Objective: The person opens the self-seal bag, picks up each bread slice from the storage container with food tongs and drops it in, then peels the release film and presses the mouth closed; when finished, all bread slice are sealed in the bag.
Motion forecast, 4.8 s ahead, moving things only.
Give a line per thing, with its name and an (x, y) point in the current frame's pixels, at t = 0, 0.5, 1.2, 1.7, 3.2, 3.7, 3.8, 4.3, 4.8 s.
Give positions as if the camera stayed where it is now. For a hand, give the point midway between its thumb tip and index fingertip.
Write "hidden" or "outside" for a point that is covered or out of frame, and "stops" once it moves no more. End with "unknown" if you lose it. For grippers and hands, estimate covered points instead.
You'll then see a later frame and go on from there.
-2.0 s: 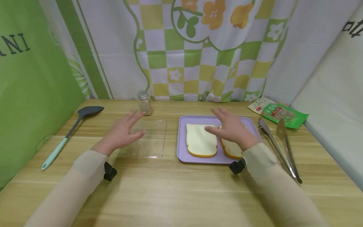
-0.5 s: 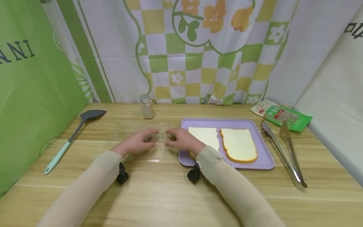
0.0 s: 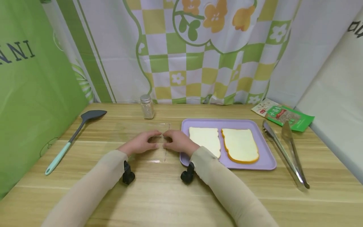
left hand: (163, 138) (162, 140) (158, 142) (154, 141) (146, 130) (145, 130) (144, 131) (147, 132) (149, 132)
right hand: (166, 140) (166, 141) (166, 141) (166, 141) (167, 142) (167, 142) (167, 142) (169, 134) (211, 123)

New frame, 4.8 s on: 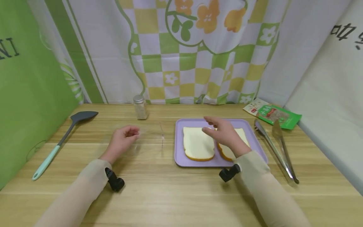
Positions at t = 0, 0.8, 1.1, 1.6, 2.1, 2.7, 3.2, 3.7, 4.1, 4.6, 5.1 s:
metal food tongs: (278, 149) (278, 149) (278, 149) (277, 149) (277, 149) (269, 144) (253, 142) (237, 146) (231, 148) (228, 150) (226, 150)
right hand: (205, 123) (268, 127) (279, 133) (277, 140) (277, 142) (268, 138) (254, 137) (237, 142) (230, 144) (228, 144) (227, 144)

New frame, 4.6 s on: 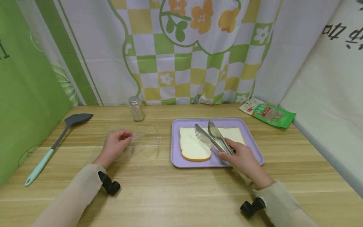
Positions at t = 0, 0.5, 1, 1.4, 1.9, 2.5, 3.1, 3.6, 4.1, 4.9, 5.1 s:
metal food tongs: (224, 149) (222, 150) (222, 151) (223, 151) (223, 150) (222, 149) (221, 145) (212, 144) (201, 145) (198, 146) (205, 144)
white bread slice: (195, 144) (195, 144) (195, 144) (194, 144) (193, 145) (191, 145) (190, 143) (187, 143) (183, 143) (183, 142) (187, 139)
right hand: (224, 144) (223, 144) (222, 144) (222, 144) (223, 145) (222, 143) (220, 141) (211, 140) (201, 145) (198, 146) (203, 143)

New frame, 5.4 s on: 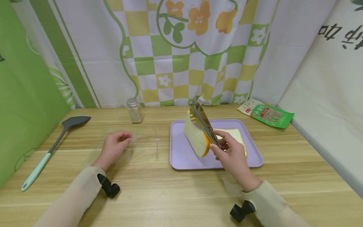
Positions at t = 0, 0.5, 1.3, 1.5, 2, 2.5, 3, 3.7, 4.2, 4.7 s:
metal food tongs: (214, 141) (215, 142) (212, 147) (216, 146) (220, 150) (220, 148) (222, 148) (222, 150) (223, 145) (206, 140)
white bread slice: (197, 134) (198, 136) (195, 138) (193, 138) (196, 136) (196, 135) (196, 135) (193, 138) (195, 133) (177, 131)
right hand: (213, 138) (214, 139) (212, 147) (216, 146) (220, 147) (222, 149) (224, 149) (223, 152) (224, 147) (209, 144)

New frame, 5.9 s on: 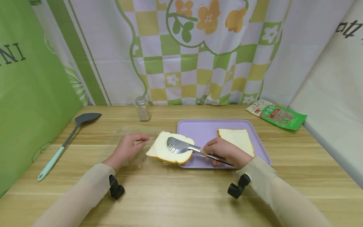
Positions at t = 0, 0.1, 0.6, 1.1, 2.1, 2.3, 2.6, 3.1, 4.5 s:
metal food tongs: (201, 152) (201, 152) (199, 153) (195, 154) (190, 154) (187, 151) (187, 150) (185, 151) (180, 152)
white bread slice: (171, 148) (171, 148) (168, 150) (165, 153) (160, 154) (158, 152) (157, 150) (157, 149) (152, 149)
right hand: (205, 153) (204, 153) (202, 154) (199, 155) (194, 154) (192, 152) (190, 152) (190, 153) (183, 153)

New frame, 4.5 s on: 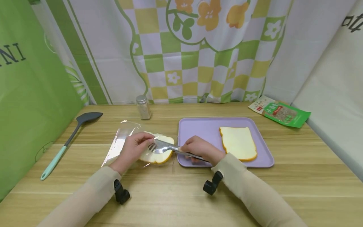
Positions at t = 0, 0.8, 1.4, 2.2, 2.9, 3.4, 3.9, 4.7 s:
white bread slice: (153, 148) (154, 149) (153, 151) (150, 152) (151, 149) (151, 146) (148, 147) (145, 146)

